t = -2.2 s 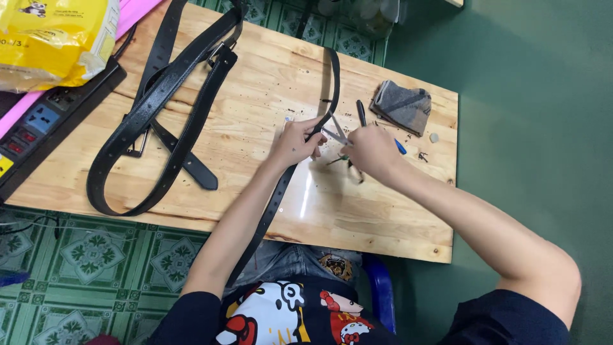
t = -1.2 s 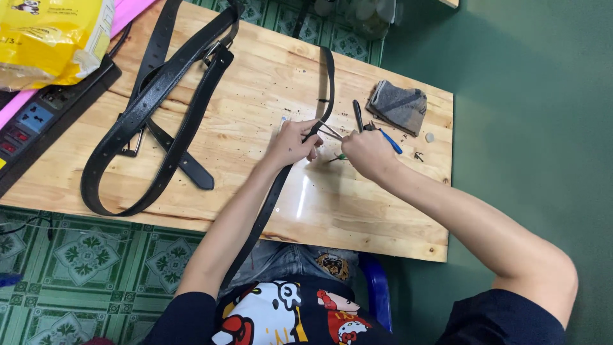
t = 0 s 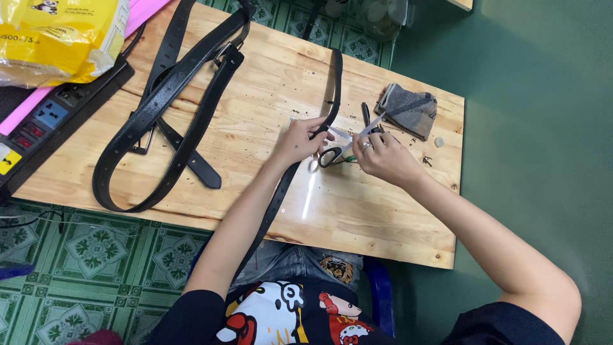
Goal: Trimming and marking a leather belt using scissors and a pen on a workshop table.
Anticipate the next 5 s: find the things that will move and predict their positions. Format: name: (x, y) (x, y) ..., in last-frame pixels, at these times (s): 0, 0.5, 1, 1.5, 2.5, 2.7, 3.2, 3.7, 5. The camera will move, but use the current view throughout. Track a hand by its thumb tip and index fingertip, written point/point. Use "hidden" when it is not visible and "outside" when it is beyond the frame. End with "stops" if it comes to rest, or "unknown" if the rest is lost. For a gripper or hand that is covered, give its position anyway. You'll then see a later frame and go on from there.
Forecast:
right hand: (364, 144)/(359, 141) (361, 145)/(351, 137) (355, 140)/(347, 136) (358, 144)/(347, 134) (356, 143)/(345, 133) (362, 143)/(348, 127) (363, 142)/(346, 127) (361, 144)/(348, 135) (364, 142)/(347, 135)

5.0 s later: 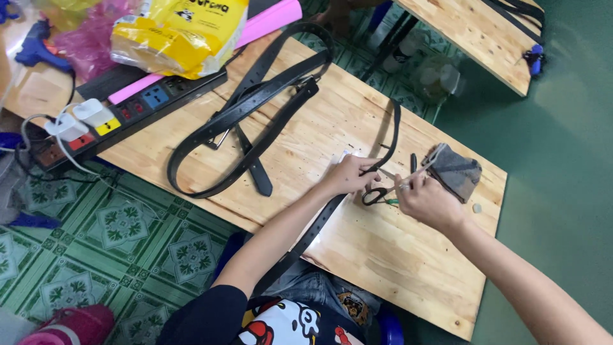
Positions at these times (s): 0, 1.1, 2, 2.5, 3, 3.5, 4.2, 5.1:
black-handled scissors: (398, 183) (396, 180) (397, 179) (396, 181) (397, 181) (397, 182) (413, 185) (444, 194)
right hand: (413, 188)/(399, 178) (398, 188)/(398, 192) (411, 192)/(408, 185) (399, 188)/(400, 190) (398, 188)/(397, 187) (409, 191)/(401, 184) (422, 188)/(416, 182) (444, 196)/(449, 189)

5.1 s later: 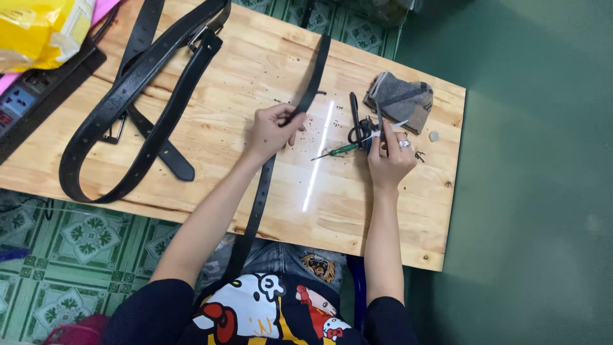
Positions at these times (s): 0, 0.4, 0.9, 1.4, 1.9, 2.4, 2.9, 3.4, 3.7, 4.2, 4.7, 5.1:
long black leather belt strap: (282, 127) (287, 124) (287, 124) (287, 126) (289, 125) (291, 130) (295, 135) stops
black-handled scissors: (380, 130) (394, 131) (377, 127) (365, 129) (356, 131) (345, 136) (342, 136) (336, 140) (356, 130) (353, 126) (348, 132) (352, 132)
left hand: (304, 117)/(304, 118) (303, 113)/(307, 118) (299, 113)/(303, 119) (290, 105)/(302, 119) (302, 113)/(306, 122) (308, 119)/(313, 125) (311, 126)/(305, 78) (315, 145)/(329, 104) (310, 147)/(327, 109) (303, 150)/(328, 111) (302, 144)/(325, 107) (300, 142)/(326, 110)
right hand: (382, 133)/(384, 124) (391, 138)/(403, 124) (380, 132)/(393, 116) (367, 129)/(372, 130) (358, 131)/(362, 128) (354, 135)/(351, 131) (349, 136)/(347, 130) (342, 140)/(340, 136) (359, 132)/(362, 127) (353, 131)/(356, 122) stops

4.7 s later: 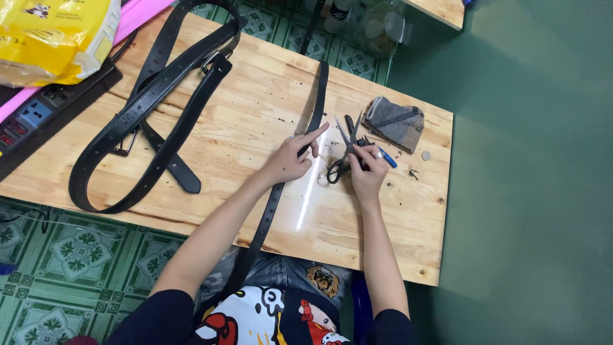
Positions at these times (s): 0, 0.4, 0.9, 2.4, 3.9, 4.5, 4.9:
black-handled scissors: (349, 149) (353, 149) (349, 145) (334, 151) (334, 154) (333, 150) (329, 143)
left hand: (306, 160)/(328, 126) (304, 158)/(329, 129) (304, 156)/(328, 128) (311, 149)/(321, 128) (331, 174)/(329, 153) (321, 160)/(325, 144) (316, 152)/(321, 137)
right hand: (350, 152)/(353, 144) (353, 151)/(356, 143) (349, 150)/(352, 143) (336, 158)/(338, 152) (336, 162)/(339, 148) (375, 139)/(376, 154) (346, 148)/(349, 163)

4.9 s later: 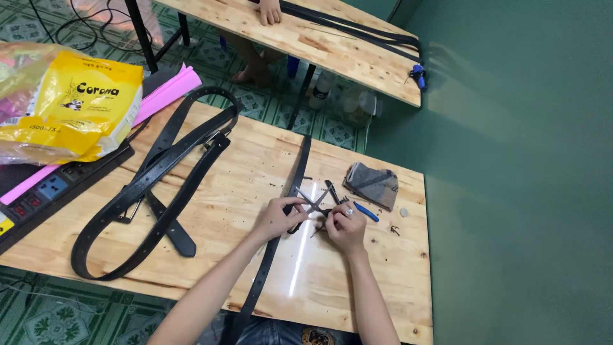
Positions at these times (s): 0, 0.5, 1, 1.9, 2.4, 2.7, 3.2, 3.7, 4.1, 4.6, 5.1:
left hand: (303, 216)/(307, 202) (303, 214)/(307, 201) (305, 214)/(308, 198) (310, 219)/(312, 203) (295, 203)/(294, 172) (297, 200)/(297, 191) (297, 200)/(300, 186) (293, 198)/(299, 187) (289, 198)/(295, 189) (291, 198)/(295, 191) (294, 196)/(297, 189)
right hand: (330, 211)/(334, 224) (320, 211)/(325, 216) (318, 214)/(316, 210) (322, 214)/(316, 207) (323, 214)/(318, 211) (320, 217)/(318, 214) (321, 216)/(316, 215) (322, 216)/(317, 214) (320, 216)/(315, 215) (319, 216)/(315, 215) (315, 219)/(313, 213)

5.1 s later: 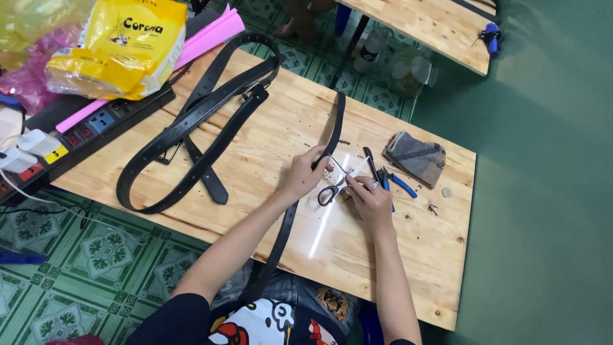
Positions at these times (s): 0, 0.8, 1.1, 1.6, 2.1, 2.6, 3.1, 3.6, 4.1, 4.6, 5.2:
left hand: (329, 157)/(333, 151) (323, 159)/(326, 155) (324, 162)/(329, 157) (324, 157)/(329, 155) (324, 166)/(334, 156) (327, 164)/(333, 151) (321, 172)/(332, 150) (321, 168)/(331, 150) (327, 172)/(325, 155) (323, 153)/(330, 143) (328, 156)/(335, 144)

